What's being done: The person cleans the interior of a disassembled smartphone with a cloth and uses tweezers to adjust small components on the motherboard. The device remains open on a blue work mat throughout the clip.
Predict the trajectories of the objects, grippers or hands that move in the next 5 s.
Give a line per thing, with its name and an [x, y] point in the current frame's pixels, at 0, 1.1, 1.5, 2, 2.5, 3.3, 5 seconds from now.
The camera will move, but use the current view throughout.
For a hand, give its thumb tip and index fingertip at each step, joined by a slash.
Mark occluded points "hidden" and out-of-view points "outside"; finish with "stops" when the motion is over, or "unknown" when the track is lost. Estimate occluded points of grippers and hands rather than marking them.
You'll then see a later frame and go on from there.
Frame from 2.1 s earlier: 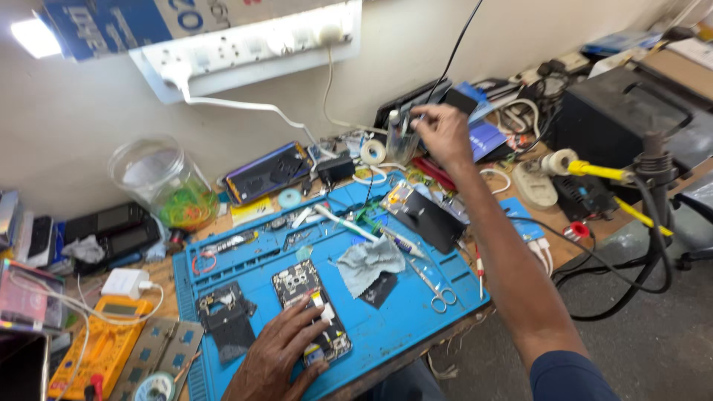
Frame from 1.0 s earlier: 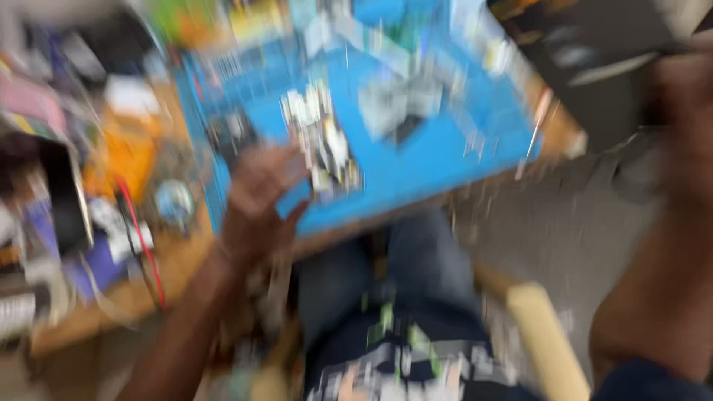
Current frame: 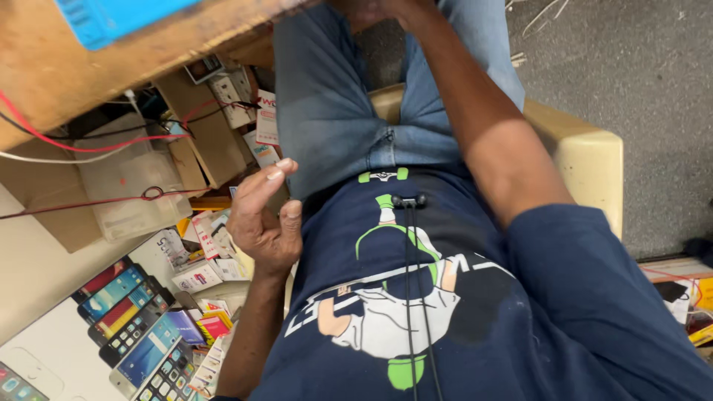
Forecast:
left hand: [299, 197]/[278, 174] outside outside unknown
right hand: outside [505, 43]/[511, 8] [522, 46]/[532, 7] [579, 0]/outside outside unknown

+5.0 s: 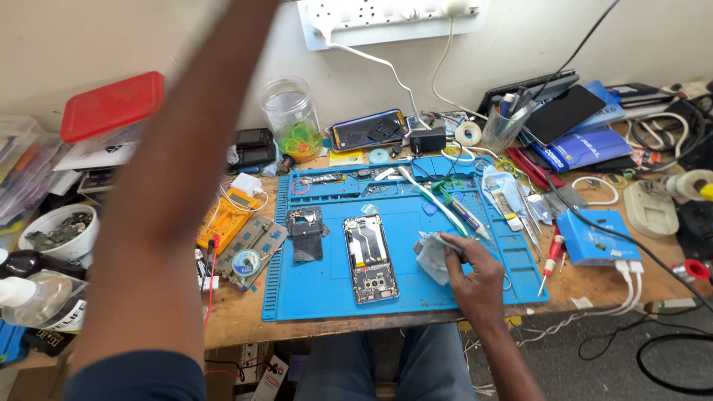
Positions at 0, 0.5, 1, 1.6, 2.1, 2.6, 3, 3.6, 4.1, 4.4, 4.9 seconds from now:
light grey cleaning cloth: [436, 257] [432, 259] [453, 248] [453, 232] [429, 298] [420, 301] [418, 301] [433, 263] [420, 303] [418, 299] [441, 286]
right hand: [446, 248]/[444, 232] [442, 249]/[440, 234] [470, 239]/[473, 225] [466, 232]/[469, 220] [439, 294]/[430, 278] [420, 300]/[414, 290] [414, 293]/[412, 286] [430, 261]/[427, 255] [417, 298]/[413, 289] [415, 294]/[414, 287] [441, 277]/[436, 265]

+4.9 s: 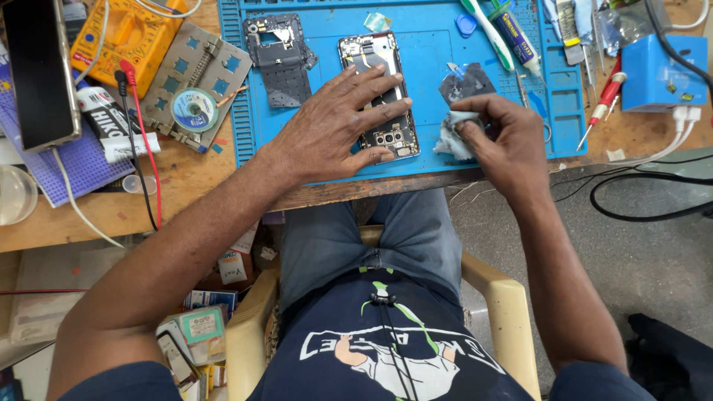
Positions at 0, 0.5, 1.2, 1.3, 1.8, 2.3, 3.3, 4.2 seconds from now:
light grey cleaning cloth: [456, 135] [452, 139] [461, 137] [457, 135] [454, 135] [452, 137] [416, 133] [419, 113]
left hand: [396, 160]/[411, 105] [401, 168]/[407, 156] [399, 170]/[409, 132] [402, 169]/[411, 138] [395, 168]/[402, 154] [406, 156]/[400, 153] [397, 153]/[383, 83] [402, 150]/[386, 81]
right hand: [460, 124]/[456, 109] [457, 126]/[455, 114] [464, 122]/[468, 116] [462, 122]/[464, 119] [454, 124]/[461, 114] [455, 123]/[459, 116] [414, 121]/[412, 114] [413, 105]/[412, 97]

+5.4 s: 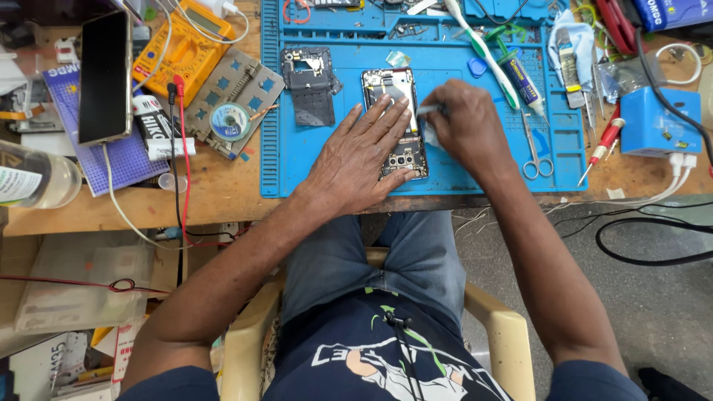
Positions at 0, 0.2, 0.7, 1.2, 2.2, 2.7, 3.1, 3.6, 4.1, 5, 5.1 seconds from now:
light grey cleaning cloth: [430, 125] [430, 115] [433, 120] [428, 110] [423, 87] [431, 122] [426, 115] [431, 124] [429, 123] [425, 105] [423, 91]
right hand: [427, 112]/[428, 105] [426, 102]/[428, 96] [425, 110]/[429, 101] [425, 104]/[429, 96] [429, 83]/[427, 79] [429, 106]/[431, 103] [429, 105]/[429, 104] [428, 106]/[430, 101] [427, 104]/[430, 98] [426, 87]/[427, 82] [424, 84]/[426, 80]

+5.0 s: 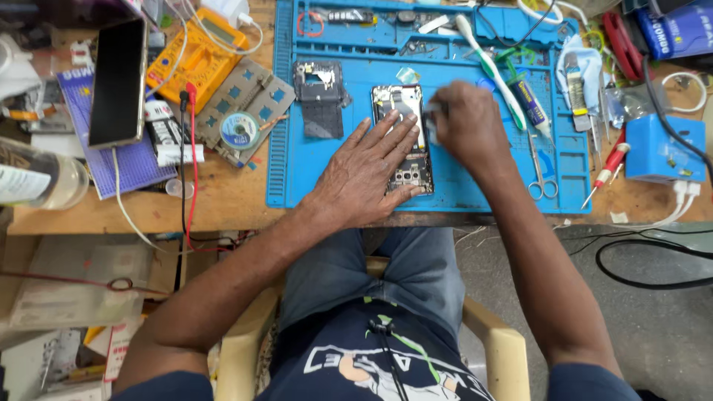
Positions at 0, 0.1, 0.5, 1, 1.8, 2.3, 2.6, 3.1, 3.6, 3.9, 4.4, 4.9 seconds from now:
light grey cleaning cloth: [431, 123] [429, 109] [430, 119] [476, 108] [468, 130] [466, 128] [465, 129] [469, 166] [436, 178] [437, 171] [438, 134] [443, 183]
left hand: [418, 190]/[413, 127] [417, 190]/[413, 127] [419, 189]/[414, 126] [418, 188]/[414, 125] [408, 80]/[402, 82] [406, 73]/[402, 65] [412, 78]/[415, 73] [414, 145]/[419, 91] [420, 202]/[421, 128] stops
right hand: [432, 105]/[433, 100] [431, 102]/[433, 98] [433, 103]/[433, 101] [478, 88]/[475, 74] [481, 117]/[478, 109] [477, 115]/[475, 104] [477, 115]/[476, 103] [469, 176]/[469, 148] [433, 172]/[435, 163] [435, 162]/[436, 157] [445, 127]/[447, 119] [441, 178]/[445, 170]

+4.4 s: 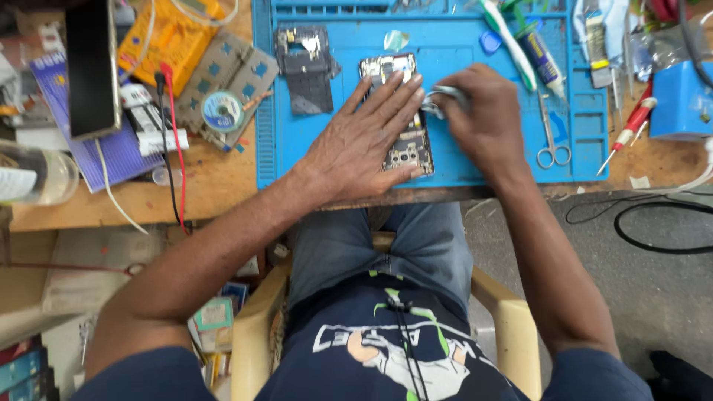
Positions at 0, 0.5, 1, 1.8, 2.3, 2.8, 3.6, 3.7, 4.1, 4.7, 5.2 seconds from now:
light grey cleaning cloth: [439, 100] [445, 153] [478, 93] [467, 103] stops
long metal tweezers: [631, 65] [631, 65] [631, 65] [631, 65] [631, 65] [689, 22] [601, 242] [564, 254] [507, 235] [483, 211] [476, 207]
red precision screwdriver: [629, 129] [629, 129] [629, 129] [631, 124] [637, 111] [641, 127] stops
left hand: [421, 172]/[417, 92] [423, 175]/[419, 95] [419, 166]/[416, 85] [410, 73]/[425, 36] [409, 53]/[420, 19] [412, 64]/[424, 32] [476, 248]/[496, 216] [465, 255]/[473, 237] [411, 187]/[412, 138] [417, 176]/[410, 111] [418, 176]/[409, 112]
right hand: [445, 91]/[448, 83] [443, 148]/[447, 139] [475, 113]/[482, 71] [598, 138]/[620, 126] [627, 101]/[635, 95] [643, 81]/[663, 60] [526, 257]/[548, 231] [484, 258]/[501, 235] [470, 208]/[473, 192] [449, 184]/[450, 172] [444, 179]/[445, 165]

